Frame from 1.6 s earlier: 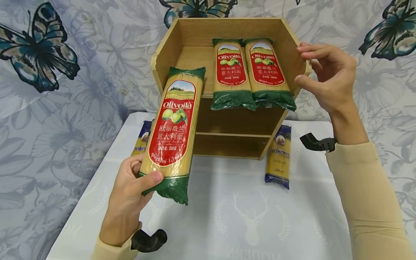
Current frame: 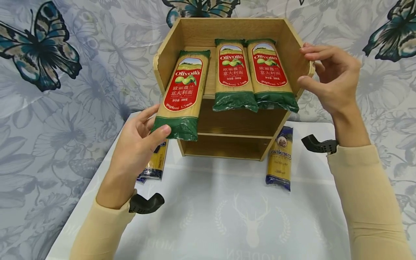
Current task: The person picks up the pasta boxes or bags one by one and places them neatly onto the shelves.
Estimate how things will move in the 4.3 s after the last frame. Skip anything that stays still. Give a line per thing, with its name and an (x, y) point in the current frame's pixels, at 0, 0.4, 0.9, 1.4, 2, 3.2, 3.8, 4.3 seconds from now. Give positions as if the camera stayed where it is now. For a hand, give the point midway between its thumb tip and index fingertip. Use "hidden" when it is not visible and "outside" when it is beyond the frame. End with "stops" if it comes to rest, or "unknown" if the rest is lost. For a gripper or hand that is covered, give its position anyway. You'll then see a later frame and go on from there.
green and red Olivoila spaghetti pack: (185, 91) (184, 91) (189, 82) (193, 75) (194, 71) stops
La Sicilia spaghetti pack: (158, 156) (158, 156) (158, 156) (158, 156) (158, 156) (158, 156) (158, 156) (161, 146)
left hand: (165, 113) (164, 122) (173, 110) (178, 98) (180, 93) (152, 142) (150, 169) (150, 166)

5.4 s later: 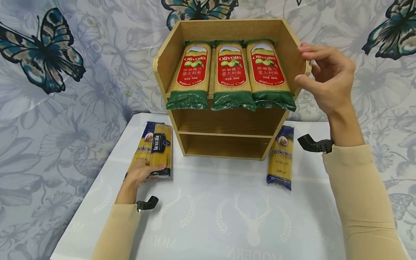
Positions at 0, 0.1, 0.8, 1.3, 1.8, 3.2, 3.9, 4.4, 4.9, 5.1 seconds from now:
La Sicilia spaghetti pack: (161, 149) (161, 150) (158, 153) (155, 154) (150, 168) (186, 144) (191, 127) (191, 124) stops
left hand: (161, 166) (161, 166) (157, 174) (154, 182) (147, 202) (187, 165) (192, 142) (190, 136) (182, 145) (179, 156)

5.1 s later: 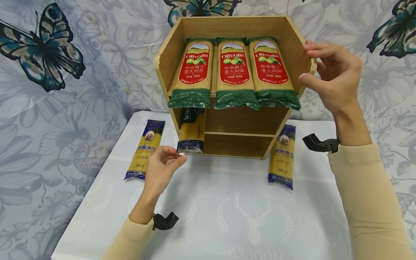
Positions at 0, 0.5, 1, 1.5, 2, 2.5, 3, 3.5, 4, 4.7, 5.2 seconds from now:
La Sicilia spaghetti pack: (192, 123) (193, 122) (193, 118) (192, 114) stops
left hand: (181, 155) (200, 160) (200, 150) (199, 141) (199, 138) (193, 144) (152, 152) (134, 157) (139, 166) (142, 169) (147, 167)

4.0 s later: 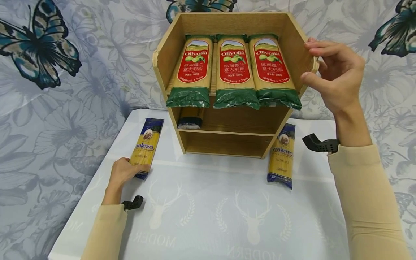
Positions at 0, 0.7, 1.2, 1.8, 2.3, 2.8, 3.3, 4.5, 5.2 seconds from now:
blue and yellow Ankara spaghetti pack: (145, 148) (147, 149) (148, 153) (150, 164) (144, 169) (151, 177) hidden (214, 149) (215, 132)
left hand: (137, 165) (140, 168) (145, 166) (144, 179) (139, 192) (145, 207) unknown

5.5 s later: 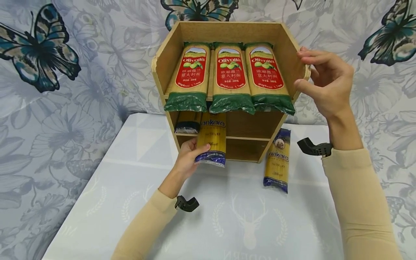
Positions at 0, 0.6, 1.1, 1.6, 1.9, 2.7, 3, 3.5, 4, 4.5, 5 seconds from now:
blue and yellow Ankara spaghetti pack: (212, 132) (212, 132) (213, 127) (213, 127) (213, 125) (213, 119) stops
left hand: (209, 142) (205, 151) (209, 147) (221, 165) (227, 160) (226, 151) (226, 149) (231, 150) (236, 155) (177, 125) (166, 106)

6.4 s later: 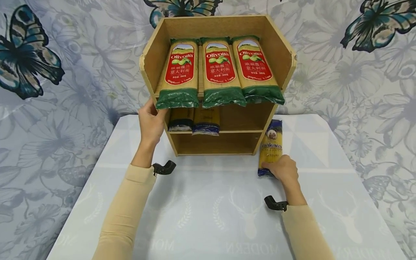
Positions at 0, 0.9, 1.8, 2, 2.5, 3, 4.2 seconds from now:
blue and yellow Ankara spaghetti pack: (271, 149) (273, 154) (292, 174) (291, 176) (265, 183) (246, 161) (239, 128)
right hand: (271, 167) (273, 165) (290, 197) (288, 204) (268, 208) (249, 183) (239, 139)

